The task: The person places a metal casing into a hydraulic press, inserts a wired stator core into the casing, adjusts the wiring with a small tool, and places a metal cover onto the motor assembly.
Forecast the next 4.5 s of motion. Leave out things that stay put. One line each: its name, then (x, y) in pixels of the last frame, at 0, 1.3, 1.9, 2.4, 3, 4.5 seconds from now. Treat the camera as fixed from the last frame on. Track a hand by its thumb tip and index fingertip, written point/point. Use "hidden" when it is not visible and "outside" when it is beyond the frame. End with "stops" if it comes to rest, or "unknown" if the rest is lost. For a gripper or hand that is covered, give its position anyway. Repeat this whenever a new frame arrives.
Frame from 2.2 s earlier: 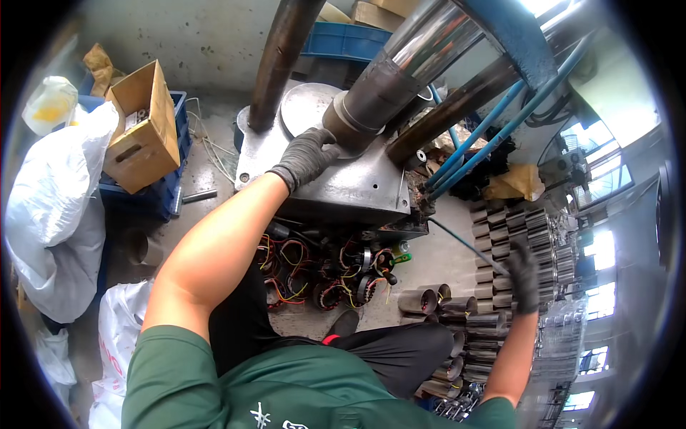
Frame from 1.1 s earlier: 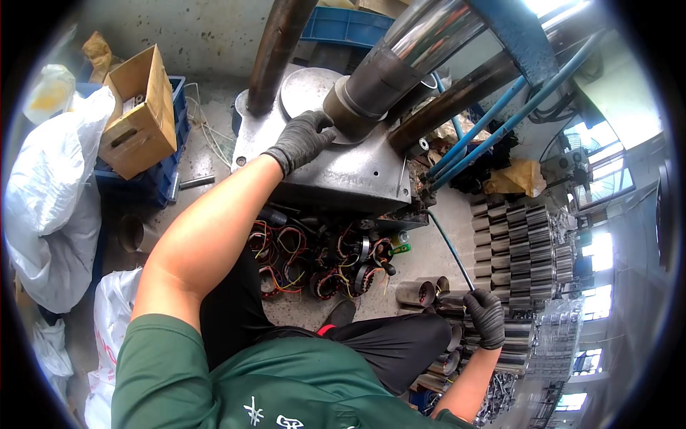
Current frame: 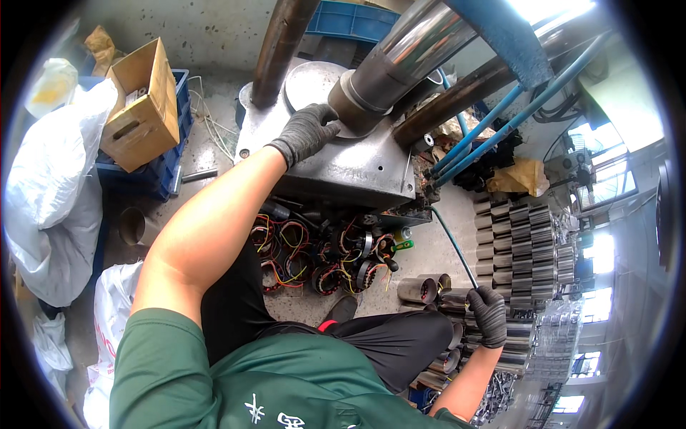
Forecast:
blue press lever with chrome knob: (458, 250) (459, 247) (460, 245) (460, 248) (477, 235) (477, 191)
left hand: (336, 127)/(331, 117) (338, 126)/(333, 116) (338, 124)/(333, 116) (338, 124)/(332, 116) (309, 102)/(304, 96) (306, 166)/(305, 164)
right hand: (471, 293)/(471, 299) (477, 294)/(471, 288) (480, 291)/(474, 285) (471, 301)/(465, 295) (527, 245)/(523, 242) (532, 179)/(530, 184)

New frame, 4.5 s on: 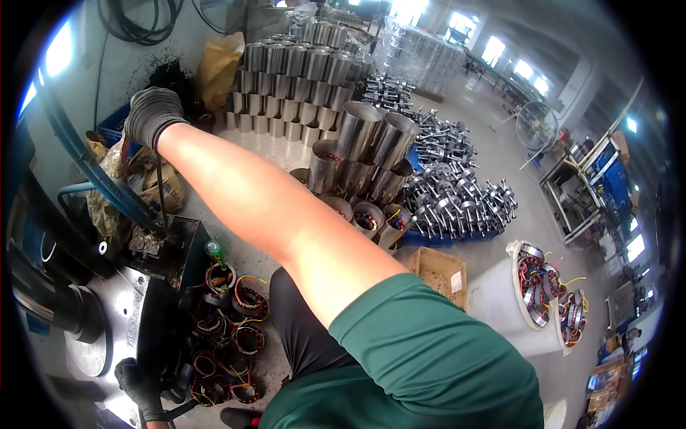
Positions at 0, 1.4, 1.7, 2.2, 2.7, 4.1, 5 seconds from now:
blue press lever with chrome knob: (160, 180) (202, 213) stops
shiny steel motor casing: (30, 292) (30, 292) (37, 260) (71, 265) (158, 328) (246, 310) (307, 221)
dull gray metal cylinder: (64, 308) (64, 308) (64, 308) (64, 312) (111, 319) (124, 325) (133, 318)
left hand: (137, 366)/(135, 369) (160, 317)/(152, 317) (141, 307)/(127, 298) (100, 311)/(85, 309) (107, 322)/(95, 315) (84, 292)/(75, 302) (82, 290)/(73, 290)
right hand: (137, 121)/(148, 119) (75, 282)/(63, 271) unknown

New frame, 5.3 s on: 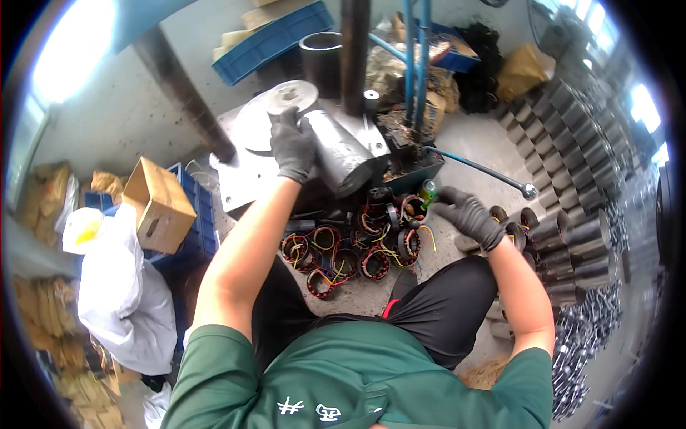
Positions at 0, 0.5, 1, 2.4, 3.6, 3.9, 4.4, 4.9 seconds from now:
dull gray metal cylinder: (336, 152) (329, 149) (312, 86) (283, 96) stops
stator with red coils and wires: hidden hidden hidden hidden hidden (348, 230) (367, 179) (343, 177)
left hand: (305, 118)/(297, 110) (315, 143)/(315, 151) (304, 100)/(331, 97) (279, 129)/(285, 125) (307, 156)/(303, 149) (312, 159)/(307, 150) (352, 193)/(350, 171) (330, 181)/(322, 174)
right hand: (434, 209)/(434, 196) (345, 155)/(336, 152) (314, 116)/(317, 90) (359, 280)/(344, 274) (323, 289)/(317, 274) (349, 205)/(345, 204) (402, 153)/(386, 150) (385, 159)/(369, 160)

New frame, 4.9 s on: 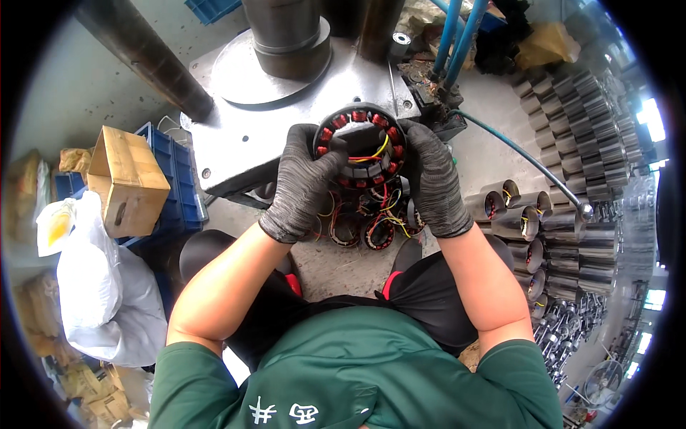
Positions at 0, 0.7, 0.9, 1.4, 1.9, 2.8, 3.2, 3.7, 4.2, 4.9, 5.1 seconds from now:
stator with red coils and wires: (359, 146) (339, 144) (341, 145) (337, 136) (311, 117) (276, 109) (296, 114) (303, 117) (310, 118) (311, 123) (300, 120)
thin metal rod tool: (392, 86) (392, 86) (392, 86) (392, 86) (392, 86) (407, 104) (388, 134) (385, 152) (382, 166) (387, 171) (394, 139)
left hand: (342, 151)/(329, 138) (323, 150)/(308, 136) (322, 150)/(308, 136) (321, 147)/(308, 132) (312, 141)/(312, 132) (277, 130)/(288, 125) (295, 135)/(302, 129) (302, 140)/(307, 133) (307, 143)/(305, 123) (307, 148)/(313, 138) (298, 143)/(305, 137)
right hand: (419, 127)/(394, 124) (382, 160)/(373, 149) (385, 168)/(375, 154) (377, 159)/(375, 134) (396, 104)/(415, 88) (403, 161)/(406, 107) (441, 151)/(417, 139) (417, 160)/(399, 145) (388, 167)/(375, 159) (398, 179)/(387, 164) (421, 156)/(400, 129)

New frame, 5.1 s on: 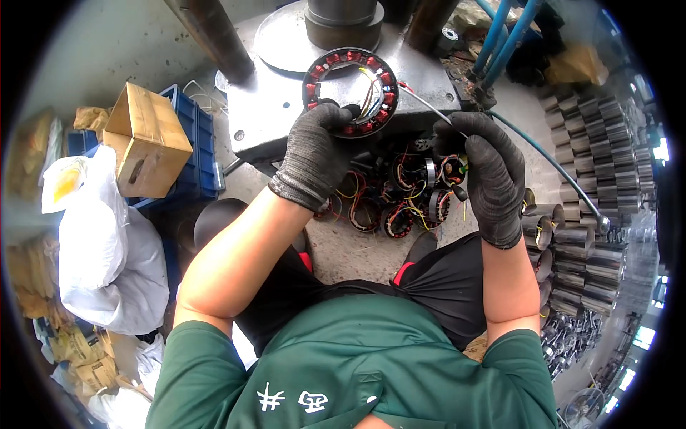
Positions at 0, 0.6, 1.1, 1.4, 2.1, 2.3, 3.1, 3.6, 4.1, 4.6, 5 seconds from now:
stator with red coils and wires: (349, 92) (356, 99) (361, 102) (363, 104) (391, 139) (393, 150) (364, 128) (372, 133) (376, 138) (369, 137) (363, 136)
thin metal rod tool: (450, 122) (465, 131) (455, 139) (447, 150) (462, 130) (439, 141) (479, 151) (463, 161) (452, 162) (454, 161) (469, 147)
left hand: (345, 114)/(352, 110) (347, 121)/(351, 116) (348, 125)/(352, 118) (353, 124)/(355, 112) (376, 144)/(378, 105) (390, 148)/(374, 107) (349, 133)/(349, 109) (361, 135)/(355, 110) (365, 139)/(358, 112) (357, 135)/(356, 115) (341, 140)/(356, 117)
right hand: (474, 143)/(453, 115) (475, 142)/(465, 120) (451, 144)/(444, 132) (438, 150)/(433, 135) (430, 135)/(433, 107) (411, 151)/(413, 127) (465, 146)/(452, 128) (448, 155)/(438, 150) (429, 152)/(423, 148) (432, 153)/(426, 148) (461, 143)/(445, 135)

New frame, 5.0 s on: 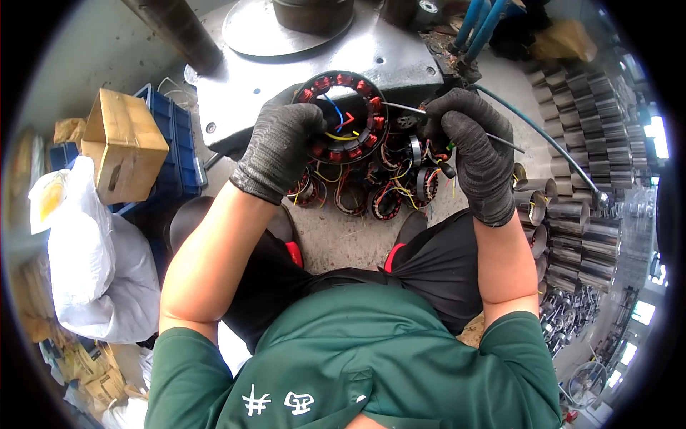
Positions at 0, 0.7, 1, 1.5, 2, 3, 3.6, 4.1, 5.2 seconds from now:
stator with red coils and wires: (340, 117) (350, 128) (348, 122) (352, 109) (386, 88) (364, 103) (396, 74) (365, 68) (383, 95)
thin metal rod tool: (456, 121) (445, 133) (484, 126) (413, 123) hidden hidden hidden hidden hidden
left hand: (316, 123)/(331, 98) (328, 135)/(343, 99) (330, 132)/(342, 97) (341, 123)/(326, 71) (307, 78)/(324, 81) (316, 78)/(335, 90) (388, 96)/(409, 98) (382, 84)/(412, 93) (326, 67)/(364, 71)
right hand: (446, 117)/(427, 109) (425, 127)/(414, 125) (462, 104)/(443, 87) (377, 119)/(371, 101) (420, 98)/(397, 91) (398, 107)/(385, 107) (430, 58)/(415, 55) (361, 46)/(373, 39) (416, 89)/(386, 68)

